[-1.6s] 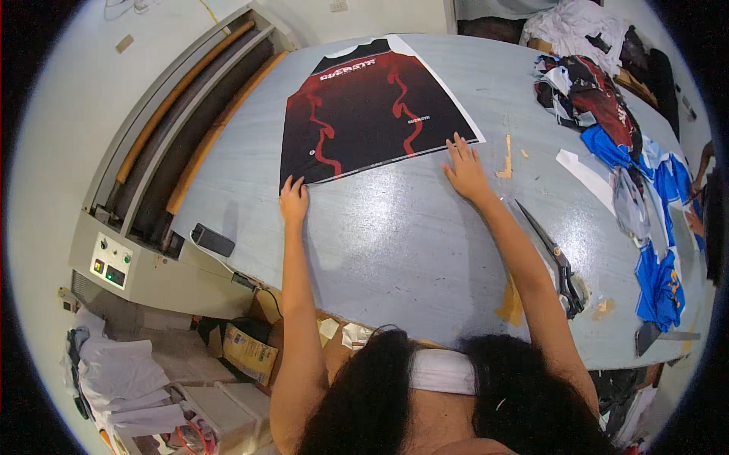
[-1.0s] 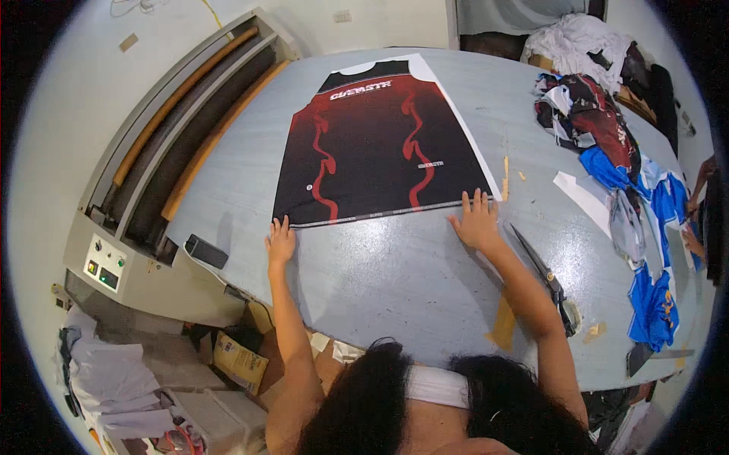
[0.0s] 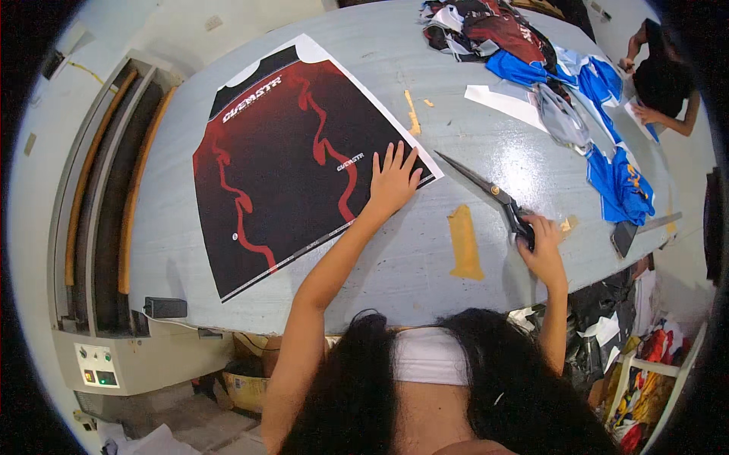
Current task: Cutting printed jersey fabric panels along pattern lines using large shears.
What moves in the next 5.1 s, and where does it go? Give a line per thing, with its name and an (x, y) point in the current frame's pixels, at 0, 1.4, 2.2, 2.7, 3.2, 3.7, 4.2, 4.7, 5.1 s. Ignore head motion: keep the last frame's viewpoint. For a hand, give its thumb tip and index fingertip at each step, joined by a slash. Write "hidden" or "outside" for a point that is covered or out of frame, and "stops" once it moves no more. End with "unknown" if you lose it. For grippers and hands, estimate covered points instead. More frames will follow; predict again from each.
large black tailor's shears: (501, 198) (476, 240) (468, 226) (471, 224) (472, 225) (469, 224) (471, 226) (463, 215) (462, 214)
right hand: (526, 239)/(529, 219) (485, 266)/(491, 271) (471, 254)/(485, 260) (470, 247)/(487, 257) (472, 251)/(493, 258) (473, 252)/(492, 260) (472, 249)/(491, 258) (463, 234)/(481, 246) (461, 236)/(478, 246)

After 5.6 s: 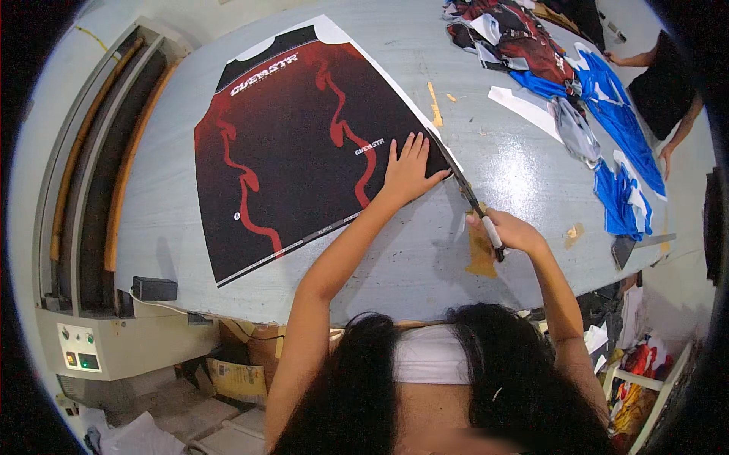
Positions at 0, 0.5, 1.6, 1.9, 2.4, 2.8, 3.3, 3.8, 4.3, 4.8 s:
large black tailor's shears: (474, 202) (472, 196) (460, 173) (459, 176) (455, 169) (449, 160) (444, 147) (433, 133) (425, 126) (419, 115)
right hand: (469, 221)/(481, 227) (467, 212)/(480, 226) (451, 189)/(476, 211) (454, 191)/(478, 216) (449, 189)/(470, 208) (446, 179)/(466, 188) (434, 161)/(455, 180) (423, 141)/(445, 165) (415, 130)/(437, 154) (408, 124)/(429, 142)

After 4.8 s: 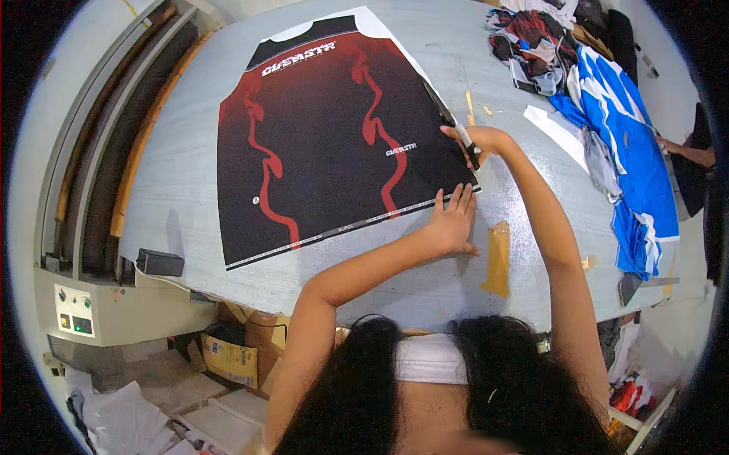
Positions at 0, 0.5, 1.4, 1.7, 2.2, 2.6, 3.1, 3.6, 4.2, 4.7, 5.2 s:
black and red printed jersey panel: (319, 129) (316, 125) (312, 120) (314, 118) hidden hidden hidden (316, 119) (347, 133) (364, 174) (369, 191)
large black tailor's shears: (453, 123) (446, 113) (427, 88) (427, 86) (420, 75) (416, 71) (411, 63) (408, 62) (475, 109) (520, 206) (496, 267)
right hand: (441, 131)/(459, 152) (434, 122)/(452, 137) (416, 96)/(434, 112) (414, 93)/(431, 107) (408, 79)/(428, 100) (406, 72)/(426, 91) (398, 66)/(417, 87) (396, 70)/(407, 79) (469, 115)/(480, 130) (529, 226)/(519, 235) (490, 303)/(484, 295)

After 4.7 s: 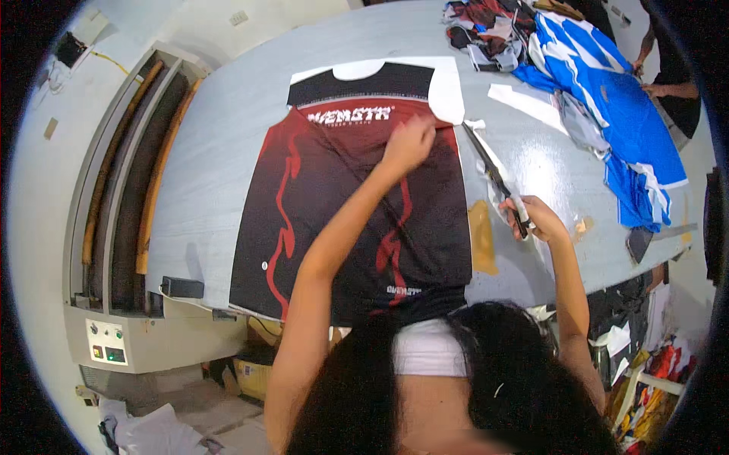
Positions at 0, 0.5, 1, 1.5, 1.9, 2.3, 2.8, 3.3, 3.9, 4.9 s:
black and red printed jersey panel: (347, 182) (354, 196) (345, 206) (348, 196) (350, 195) (348, 197) (351, 197) (350, 198) hidden (350, 195)
large black tailor's shears: (498, 182) (486, 246) (496, 258) (512, 269) (518, 261) (512, 260) (510, 245) (506, 242) (505, 247) (489, 242)
left hand: (434, 131)/(432, 123) (429, 205)/(428, 164) (439, 195)/(441, 176) (466, 179)/(471, 151) (457, 196)/(467, 171) (452, 211)/(469, 177) stops
right hand: (510, 199)/(505, 211) (485, 282)/(480, 276) (510, 304)/(511, 289) (533, 315)/(528, 307) (532, 310)/(533, 302) (520, 293)/(525, 287) (521, 284)/(530, 283) (515, 276)/(531, 283) (512, 283)/(528, 291) (490, 270)/(506, 283)

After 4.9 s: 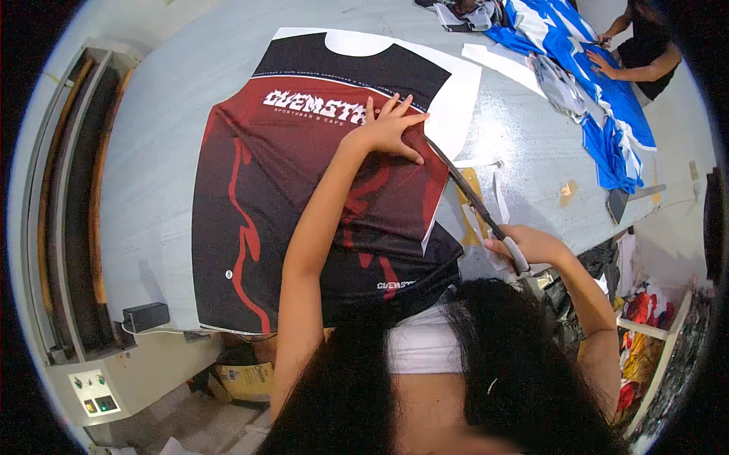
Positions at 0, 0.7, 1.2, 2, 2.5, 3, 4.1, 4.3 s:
black and red printed jersey panel: (312, 173) hidden hidden (317, 163) (314, 202) (318, 192) hidden hidden
large black tailor's shears: (481, 212) (477, 206) (475, 208) (477, 209) (474, 175) (476, 176) (449, 149) (446, 145)
right hand: (486, 243)/(501, 253) (480, 237)/(496, 249) (478, 240)/(492, 251) (479, 239)/(492, 255) (484, 204)/(502, 211) (491, 207)/(503, 213) (454, 167)/(478, 189) (453, 166)/(477, 186)

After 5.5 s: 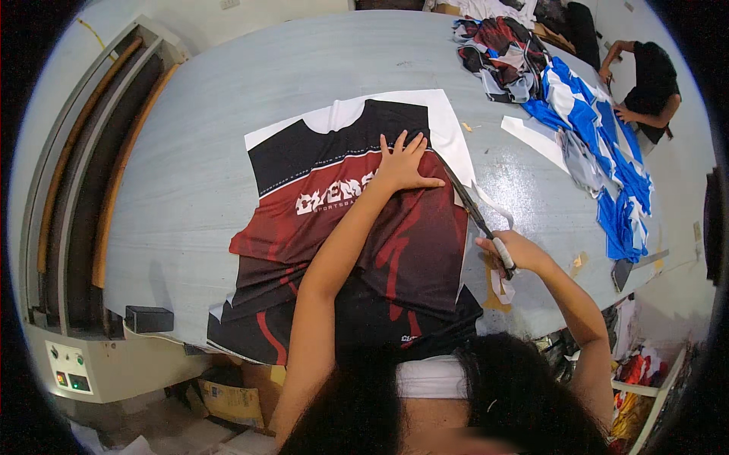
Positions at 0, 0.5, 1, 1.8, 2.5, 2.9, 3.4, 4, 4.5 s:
right hand: (478, 241)/(497, 257) (478, 233)/(498, 259) (475, 237)/(495, 258) (474, 241)/(495, 253) (473, 242)/(491, 257) (471, 244)/(490, 264) (477, 255)/(470, 256) (465, 234)/(471, 252) (461, 223)/(465, 242)

